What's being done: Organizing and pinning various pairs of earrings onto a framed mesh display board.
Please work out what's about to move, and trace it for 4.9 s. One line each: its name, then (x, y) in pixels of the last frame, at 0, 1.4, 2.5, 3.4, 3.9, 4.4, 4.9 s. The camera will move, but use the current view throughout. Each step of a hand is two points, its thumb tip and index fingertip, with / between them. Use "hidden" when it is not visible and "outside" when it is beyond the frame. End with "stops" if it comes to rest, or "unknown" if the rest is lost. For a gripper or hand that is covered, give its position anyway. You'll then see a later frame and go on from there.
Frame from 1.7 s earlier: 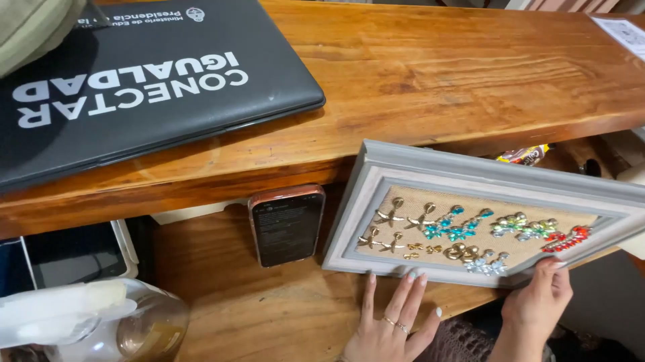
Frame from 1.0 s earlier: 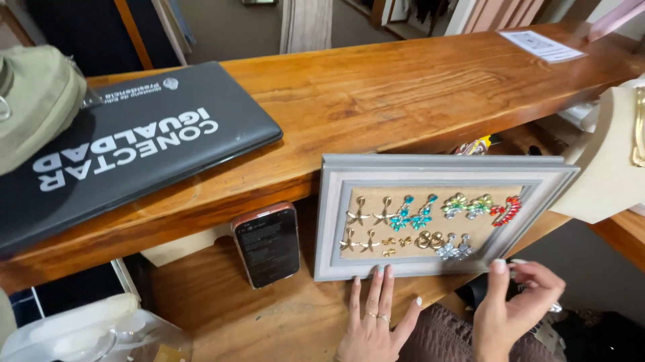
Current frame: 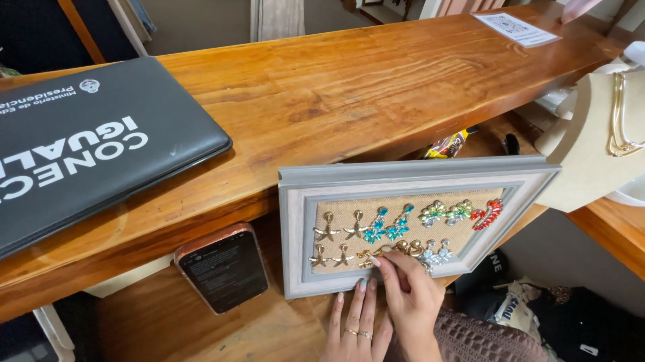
small gold earring: (378, 254) (381, 260) (380, 264) (378, 272) (374, 258) (363, 259) (375, 256)
right hand: (378, 263)/(389, 254) (389, 265)/(391, 268) (392, 267)/(395, 262) (383, 277)/(388, 273) (379, 252)/(405, 249) (359, 264)/(370, 256) (373, 264)/(388, 255)

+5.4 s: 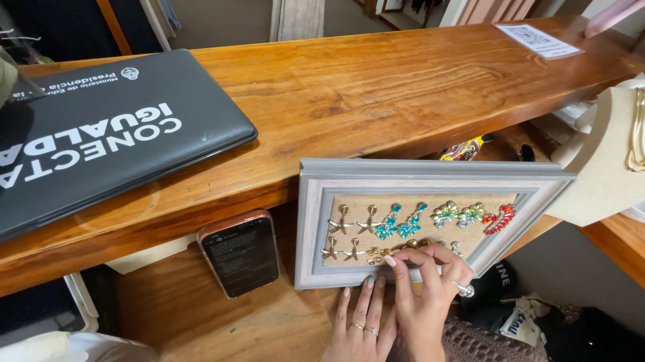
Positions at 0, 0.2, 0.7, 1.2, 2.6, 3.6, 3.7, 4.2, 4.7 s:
small gold earring: (384, 254) (393, 263) (391, 260) (392, 259) (373, 260) (384, 261) (385, 263) (378, 262) (376, 258)
right hand: (394, 258)/(397, 256) (404, 270)/(403, 266) (398, 263)/(410, 259) (402, 265)/(403, 260) (382, 266)/(386, 261) (392, 266)/(393, 263) (392, 270)/(396, 266) (382, 270)/(392, 262) (387, 258)/(392, 254)

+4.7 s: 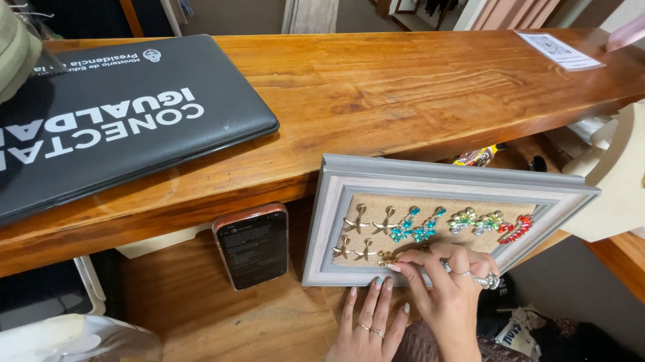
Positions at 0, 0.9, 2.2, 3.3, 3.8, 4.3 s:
right hand: (400, 261)/(405, 258) (400, 253)/(422, 253) (395, 263)/(398, 262) (403, 257)/(410, 257) (394, 259)/(392, 257) (409, 278)/(422, 280)

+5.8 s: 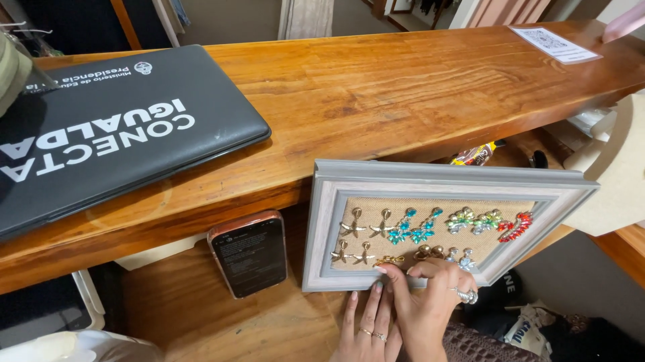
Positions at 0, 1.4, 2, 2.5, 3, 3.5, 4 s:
small gold earring: (394, 259) (381, 263) (401, 272) (394, 269) (399, 274) (381, 265) (401, 272)
right hand: (385, 266)/(415, 273) (387, 266)/(389, 258) (411, 281)/(415, 276) (397, 276)/(405, 266) (401, 285)/(406, 279) (388, 264)/(402, 259) (406, 276)/(414, 272)

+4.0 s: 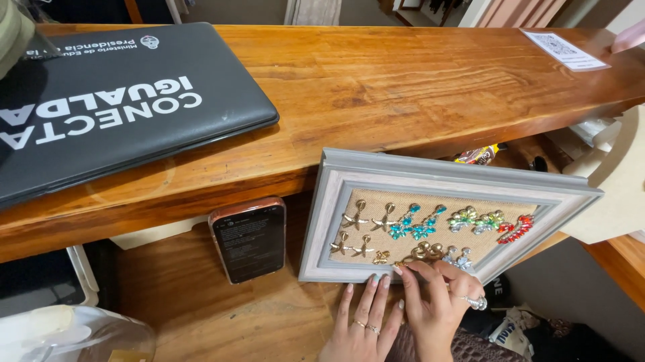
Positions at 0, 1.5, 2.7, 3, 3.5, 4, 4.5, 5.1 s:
small gold earring: (398, 264) (387, 252) stops
left hand: (392, 321)/(400, 300) (392, 321)/(397, 301) (394, 313)/(397, 286) (397, 320)/(397, 296) (398, 321)/(400, 298) (400, 320)/(401, 290) (402, 322)/(400, 296) (399, 321)/(398, 290)
right hand: (403, 269)/(411, 265) (413, 260)/(414, 255) (401, 263)/(400, 262) (405, 263)/(404, 260) (405, 267)/(407, 255) (400, 269)/(400, 263) (409, 270)/(408, 260) (401, 272)/(412, 257)

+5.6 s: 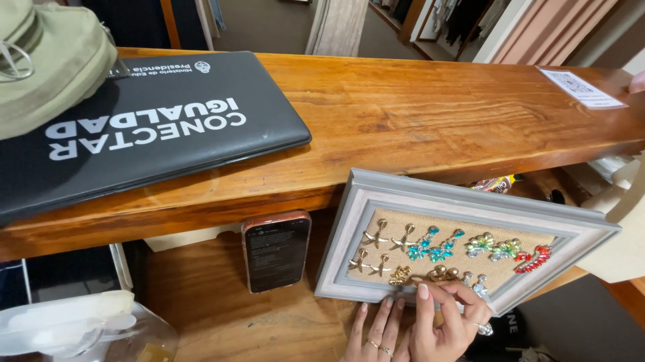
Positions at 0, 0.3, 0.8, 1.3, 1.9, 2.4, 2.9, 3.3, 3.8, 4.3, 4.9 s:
small gold earring: (402, 274) (402, 274) (402, 274) (402, 274) (402, 274) (402, 272) (402, 271) (407, 288) (428, 295) (422, 294) (422, 299)
left hand: (419, 339)/(417, 319) (418, 332)/(417, 311) (417, 329)/(416, 306) (416, 343)/(417, 316) (418, 340)/(416, 311) (413, 342)/(416, 319) (409, 338)/(412, 318) (418, 342)/(415, 312) (408, 339)/(415, 321) stops
right hand: (424, 285)/(422, 284) (427, 287)/(425, 285) (419, 288)/(418, 279) (423, 292)/(426, 275) (414, 296)/(418, 288) (404, 279)/(414, 276) (401, 274)/(413, 270) (404, 289)/(415, 288) (422, 298)/(430, 297) (420, 300)/(430, 298) (418, 304)/(429, 304)

